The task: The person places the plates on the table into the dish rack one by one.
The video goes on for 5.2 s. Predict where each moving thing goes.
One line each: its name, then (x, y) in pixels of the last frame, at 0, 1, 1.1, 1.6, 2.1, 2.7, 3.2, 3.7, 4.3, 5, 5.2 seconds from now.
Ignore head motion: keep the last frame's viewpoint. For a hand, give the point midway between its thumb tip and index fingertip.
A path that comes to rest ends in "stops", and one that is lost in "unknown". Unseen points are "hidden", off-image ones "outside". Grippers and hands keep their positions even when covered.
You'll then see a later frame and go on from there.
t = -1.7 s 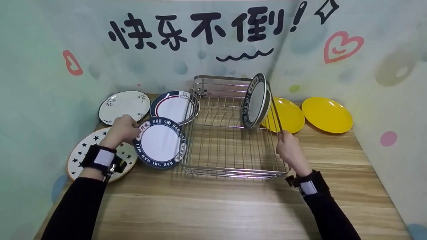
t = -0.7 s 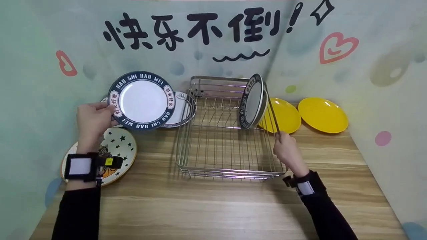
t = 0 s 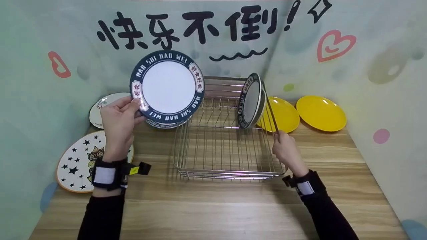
white plate with dark blue lettered rim: (167, 87) (207, 86) (210, 87) (225, 98) (243, 113) (249, 121) (248, 123) (247, 124) (249, 125) (261, 122) (270, 119)
left hand: (138, 93) (175, 92) (178, 93) (193, 99) (211, 107) (218, 112) (217, 113) (217, 114) (218, 116) (180, 122) (178, 125)
right hand: (272, 133) (273, 132) (273, 132) (280, 117) (269, 120) (268, 120) (268, 121) (267, 122) (269, 122) (281, 119) (290, 116)

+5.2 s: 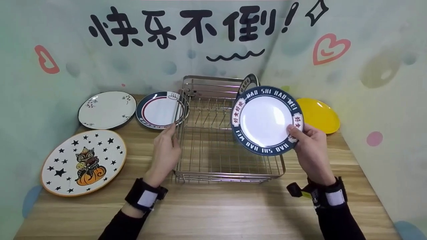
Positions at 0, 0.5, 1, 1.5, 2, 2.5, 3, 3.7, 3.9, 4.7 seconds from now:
white plate with dark blue lettered rim: (268, 121) (275, 95) (259, 86) (247, 85) (245, 95) (242, 100) (240, 102) (238, 103) (239, 104) (235, 107)
right hand: (288, 118) (294, 87) (271, 70) (257, 66) (248, 76) (244, 80) (243, 83) (240, 87) (240, 86) (237, 84)

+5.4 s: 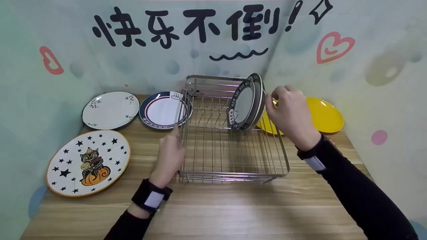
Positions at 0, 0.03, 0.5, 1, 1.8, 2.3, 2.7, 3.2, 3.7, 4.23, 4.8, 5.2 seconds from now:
left hand: (175, 130) (175, 130) (175, 130) (176, 130) (173, 123) (135, 140) (129, 144) (127, 146) (127, 144) (126, 144) (126, 144) (120, 139)
right hand: (270, 94) (272, 97) (280, 132) (278, 139) stops

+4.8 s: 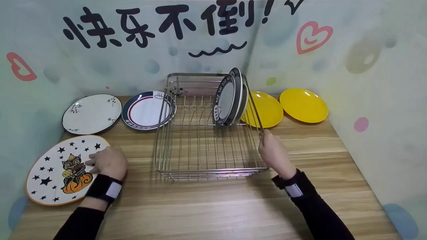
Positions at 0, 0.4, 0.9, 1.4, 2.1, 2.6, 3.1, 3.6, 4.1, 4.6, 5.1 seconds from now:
Halloween plate with cat, pumpkin and stars: (69, 169) (70, 167) (89, 152) (111, 128) (153, 93) (175, 85) (178, 80) (176, 81) (183, 86) (189, 93) (198, 103)
left hand: (108, 148) (100, 143) (111, 137) (128, 128) (157, 111) (173, 109) (177, 105) (176, 106) (184, 113) (192, 121) (202, 131)
right hand: (260, 133) (259, 132) (259, 132) (259, 132) (259, 132) (259, 132) (259, 132) (260, 129) (254, 107) (245, 111) (243, 114)

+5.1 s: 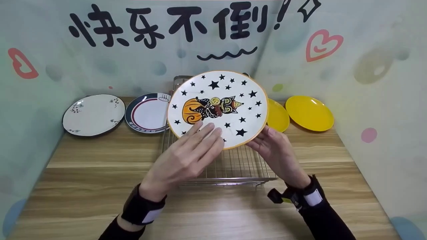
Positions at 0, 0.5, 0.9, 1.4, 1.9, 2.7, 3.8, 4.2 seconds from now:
Halloween plate with cat, pumpkin and stars: (218, 110) (228, 120) (234, 126) (235, 124) (239, 120) (239, 120) (248, 117) (248, 107)
left hand: (215, 139) (227, 149) (232, 155) (227, 152) (201, 132) (160, 124) (164, 129) (164, 128)
right hand: (257, 122) (265, 118) (259, 123) (259, 123) (263, 120) (263, 117) (271, 104) (269, 83)

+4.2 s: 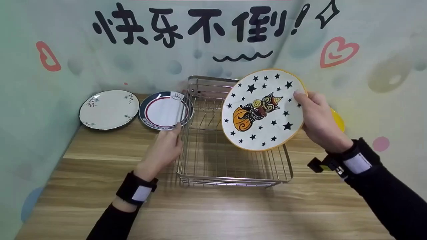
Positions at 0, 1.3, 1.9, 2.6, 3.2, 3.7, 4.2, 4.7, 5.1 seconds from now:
Halloween plate with cat, pumpkin and stars: (264, 109) (254, 89) (249, 92) (244, 94) (240, 97) (237, 101) stops
right hand: (287, 87) (272, 59) (262, 62) (255, 66) (248, 70) (244, 71) (244, 71) (251, 74) (257, 67)

